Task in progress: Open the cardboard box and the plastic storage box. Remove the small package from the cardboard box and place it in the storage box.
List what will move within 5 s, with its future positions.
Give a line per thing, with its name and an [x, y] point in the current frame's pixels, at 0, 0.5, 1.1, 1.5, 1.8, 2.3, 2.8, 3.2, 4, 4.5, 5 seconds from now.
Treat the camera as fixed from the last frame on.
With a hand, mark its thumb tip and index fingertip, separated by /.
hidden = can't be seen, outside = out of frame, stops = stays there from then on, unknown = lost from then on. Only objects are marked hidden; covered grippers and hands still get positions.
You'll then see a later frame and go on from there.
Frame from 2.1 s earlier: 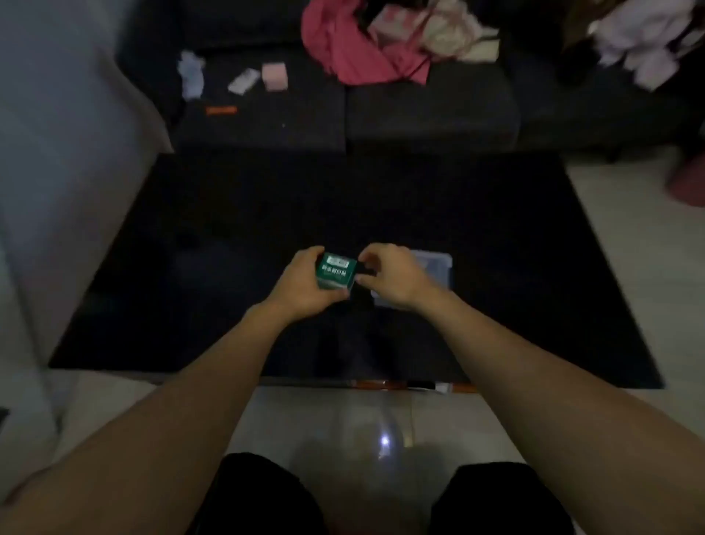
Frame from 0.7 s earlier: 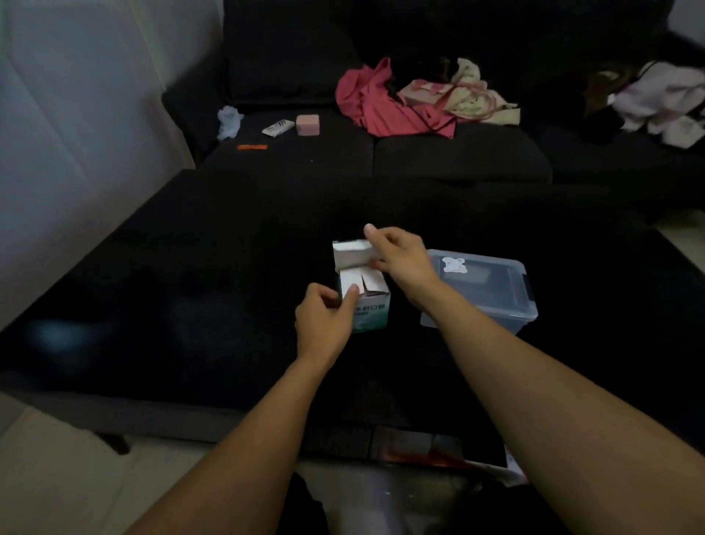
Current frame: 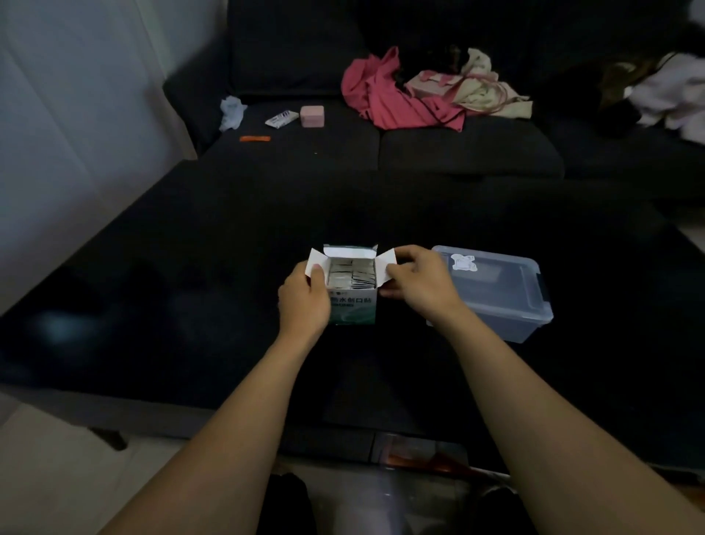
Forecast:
green and white cardboard box: [352, 293] [358, 284] [358, 284] [358, 284] [358, 284] [338, 285] [350, 287] [349, 294] [367, 290] stops
clear plastic storage box: [491, 301] [479, 300] [460, 317] [455, 311] stops
clear plastic lid with white sticker: [491, 281] [480, 280] [461, 296] [486, 244] [560, 310] [560, 318] stops
small white and green bandage packets: hidden hidden hidden hidden hidden hidden hidden hidden [355, 258] [378, 262] [416, 259]
left hand: [313, 265]/[321, 265] [443, 291]/[413, 278] [398, 284]/[400, 315] [384, 295]/[389, 311] [392, 287]/[375, 322] [330, 277]/[332, 262] [333, 271]/[338, 270] [341, 280]/[340, 273] [343, 251]/[339, 252] [362, 253]/[378, 240] [430, 255]/[424, 257]
right hand: [389, 267]/[386, 259] [532, 284]/[532, 303] [458, 309]/[482, 239] [461, 280]/[490, 236] [504, 311]/[583, 306] [328, 268]/[320, 263] [353, 280]/[353, 279] [345, 281]/[347, 282] [362, 229]/[360, 231] [388, 227]/[382, 229] [453, 255]/[446, 248]

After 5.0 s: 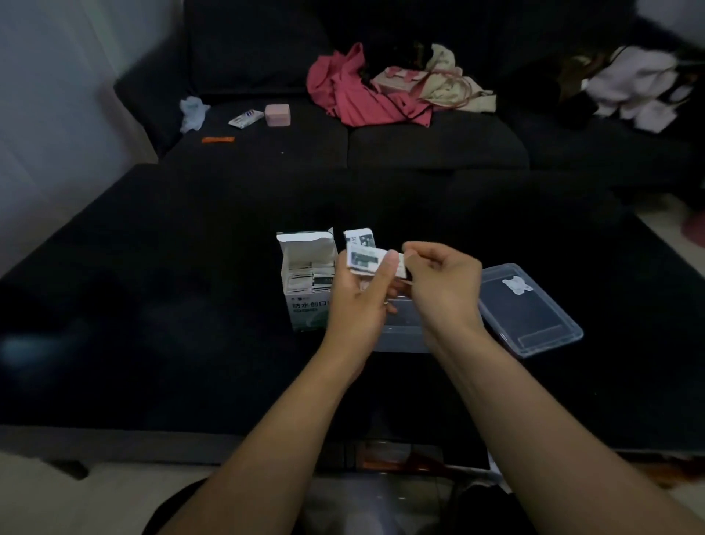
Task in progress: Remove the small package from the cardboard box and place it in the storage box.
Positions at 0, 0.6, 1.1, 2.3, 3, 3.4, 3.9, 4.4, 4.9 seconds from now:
small white and green bandage packets: [370, 257] [380, 264] [378, 268] [371, 315] [370, 326] stops
small white and green bandage packets: hidden hidden hidden hidden hidden hidden hidden [309, 279] [337, 261]
left hand: [386, 252]/[383, 254] [401, 292]/[386, 265] [396, 284]/[378, 257] [380, 342]/[368, 301] [357, 284]/[344, 272] [300, 282]/[297, 272] [295, 286]/[291, 262] [288, 284]/[287, 266] [322, 247]/[324, 243]
right hand: [412, 251]/[405, 244] [368, 257]/[372, 235] [392, 259]/[378, 242] [373, 318]/[379, 300] [371, 267]/[372, 262] [327, 272]/[320, 266] [309, 285]/[307, 281] [312, 266]/[317, 272] [351, 231]/[349, 240]

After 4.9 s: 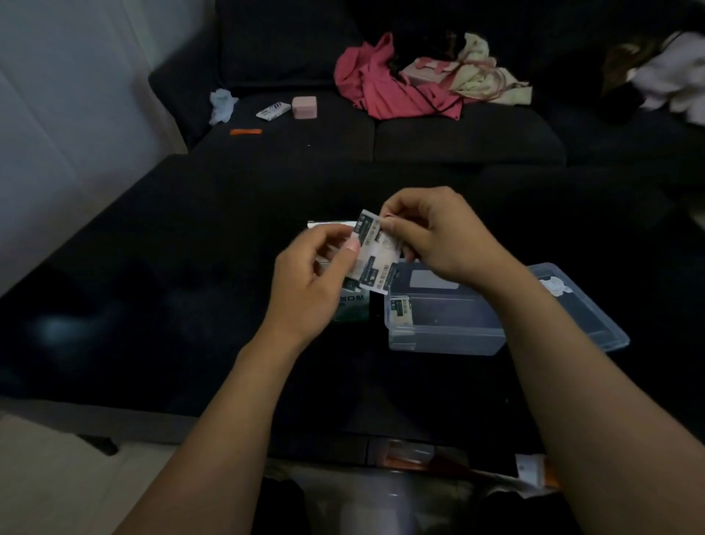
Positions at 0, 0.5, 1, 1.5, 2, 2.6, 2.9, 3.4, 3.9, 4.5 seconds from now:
small white and green bandage packets: [371, 253] [385, 238] [391, 257] [402, 263] [403, 309] [400, 308] [399, 307] [400, 320] stops
left hand: [355, 237]/[357, 234] [386, 235]/[394, 243] [401, 265]/[405, 248] [417, 277]/[395, 240] [385, 300]/[390, 309] [389, 301]/[391, 301] [387, 298]/[386, 294] [308, 264]/[290, 255] [319, 279]/[308, 276] [319, 251]/[309, 270]
right hand: [385, 222]/[383, 231] [422, 242]/[419, 239] [405, 246]/[411, 208] [405, 268]/[398, 272] [407, 313]/[411, 313] [396, 318]/[399, 296] [397, 312]/[403, 287] [330, 261]/[320, 255] [343, 278]/[339, 277] [346, 264]/[345, 267]

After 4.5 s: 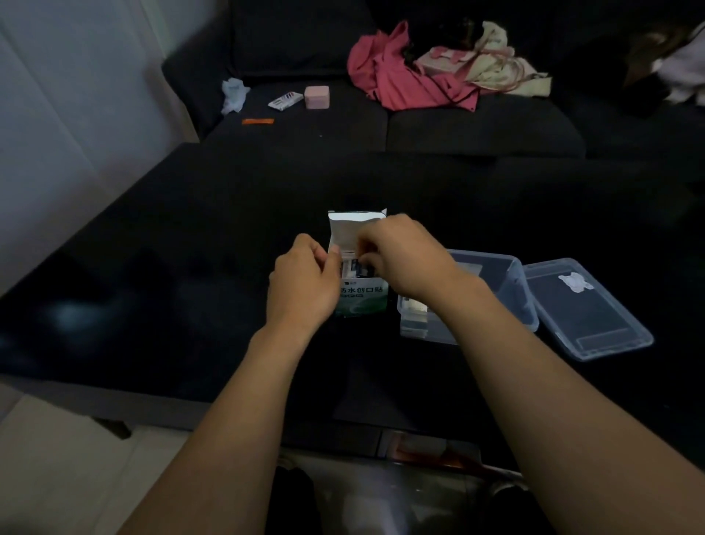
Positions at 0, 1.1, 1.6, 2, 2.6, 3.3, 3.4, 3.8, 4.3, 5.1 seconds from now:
small white and green bandage packets: [356, 267] [430, 263] [418, 262] [420, 256] [458, 292] [436, 306] [435, 305] [442, 310] stops
left hand: [337, 241]/[327, 260] [408, 236]/[436, 252] [440, 267]/[439, 253] [434, 261]/[423, 247] [428, 326]/[415, 284] [430, 329]/[420, 281] [431, 327]/[424, 276] [335, 243]/[332, 235] [346, 270]/[337, 258] [340, 273]/[337, 257]
right hand: [363, 255]/[362, 258] [448, 244]/[438, 217] [408, 231]/[393, 224] [424, 251]/[413, 236] [460, 284]/[458, 279] [432, 310]/[444, 289] [433, 309]/[444, 287] [413, 247]/[414, 244] [358, 258]/[352, 258] [363, 268]/[358, 260]

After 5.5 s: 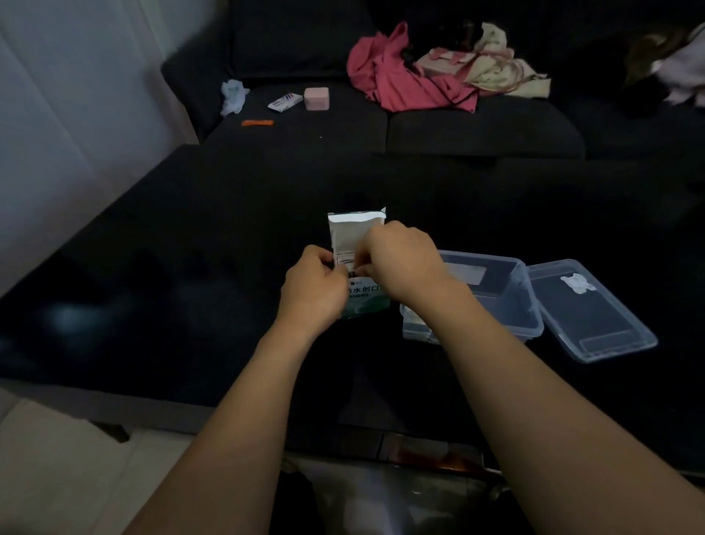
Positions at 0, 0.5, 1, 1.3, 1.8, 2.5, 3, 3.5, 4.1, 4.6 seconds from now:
small white and green bandage packets: hidden [386, 235] [399, 265] [406, 233] [433, 257] [443, 265] [450, 305] [438, 305] [436, 311] [436, 311]
left hand: [342, 263]/[337, 258] [343, 214]/[328, 209] [383, 238]/[406, 237] [394, 209]/[417, 229] [436, 257]/[448, 251] [465, 275]/[438, 248] [431, 334]/[422, 292] [434, 331]/[422, 290] [336, 264]/[307, 252] [343, 260]/[338, 269]
right hand: [360, 264]/[360, 261] [400, 209]/[397, 214] [424, 239]/[413, 225] [445, 237]/[440, 235] [438, 284]/[441, 278] [448, 262]/[440, 260] [448, 298]/[452, 296] [434, 307]/[444, 296] [362, 257]/[351, 255] [363, 273]/[355, 268]

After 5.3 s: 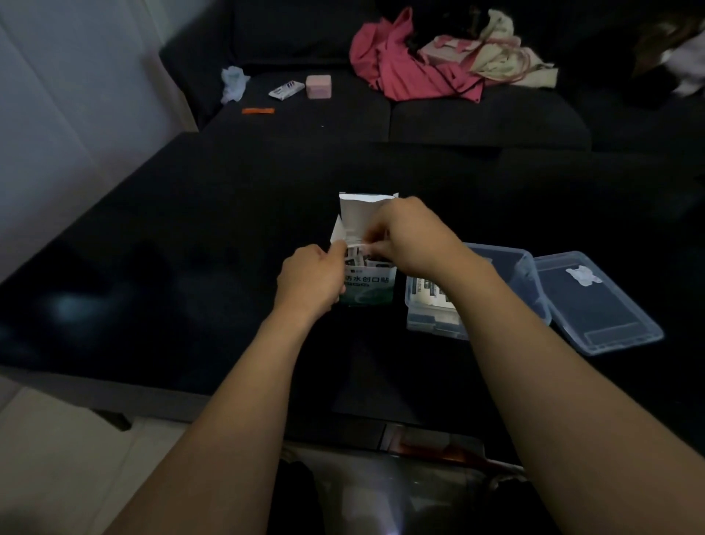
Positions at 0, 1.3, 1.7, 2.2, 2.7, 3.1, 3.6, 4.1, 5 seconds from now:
green and white cardboard box: [368, 268] [387, 262] stops
small white and green bandage packets: [367, 255] [436, 276] [449, 253] [483, 259] [451, 291] [444, 292] [441, 290] [437, 289] [427, 284]
left hand: [338, 239]/[344, 272] [418, 221]/[465, 280] [452, 250]/[467, 262] [436, 257]/[439, 251] [443, 349]/[435, 302] [442, 344]/[431, 308] [446, 343]/[439, 298] [445, 344]/[438, 289] [443, 344]/[436, 301]
right hand: [363, 248]/[363, 249] [439, 246]/[435, 247] [461, 235]/[450, 235] [497, 250]/[489, 245] [456, 283]/[451, 280] [448, 298]/[445, 283] [438, 300]/[446, 283] [437, 294]/[437, 274] [439, 283]/[436, 275]

